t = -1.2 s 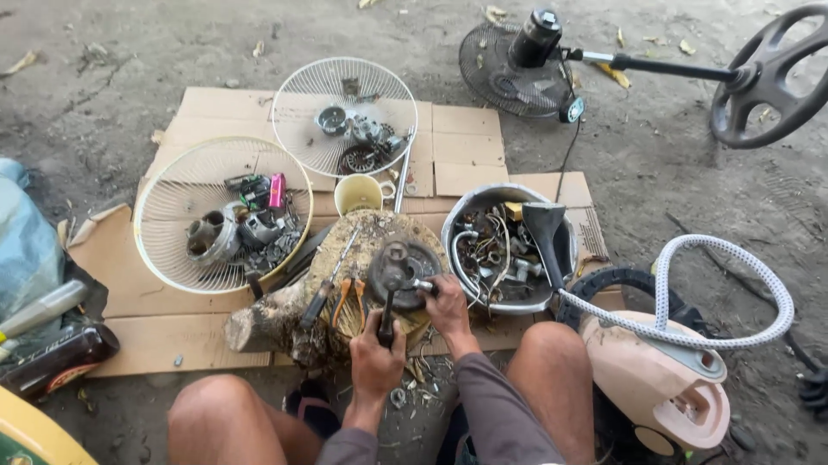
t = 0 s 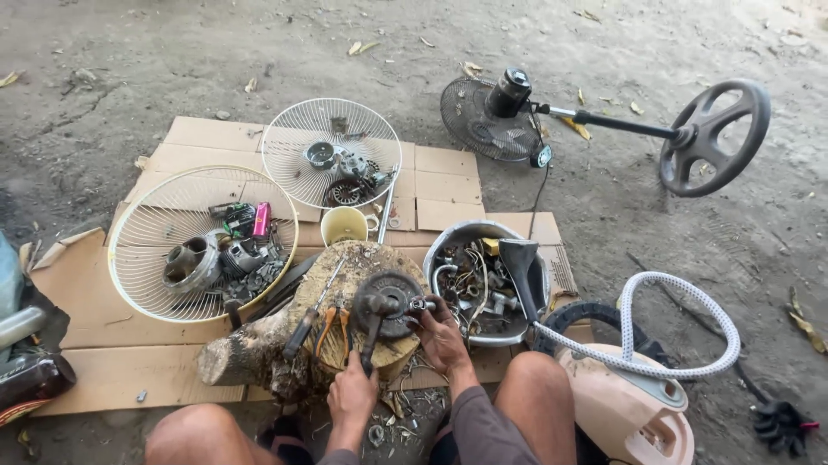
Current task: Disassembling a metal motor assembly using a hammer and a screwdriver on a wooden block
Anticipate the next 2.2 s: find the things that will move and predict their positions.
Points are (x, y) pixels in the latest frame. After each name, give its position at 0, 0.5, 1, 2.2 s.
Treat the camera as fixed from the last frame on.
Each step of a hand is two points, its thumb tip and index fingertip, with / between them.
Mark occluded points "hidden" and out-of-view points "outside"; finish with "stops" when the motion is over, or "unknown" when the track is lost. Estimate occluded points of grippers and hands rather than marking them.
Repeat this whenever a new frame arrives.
small shiny metal motor part: (422, 305) (417, 307) (425, 316) (423, 327)
orange-handled pliers: (333, 329) (333, 329) (347, 321) (406, 379)
left hand: (371, 371)/(360, 360) (380, 339)/(358, 352) (342, 316)/(351, 340) (404, 409)/(416, 397)
right hand: (425, 313)/(426, 297) (421, 313)/(421, 298) (433, 303)/(425, 302) (418, 303)/(412, 313)

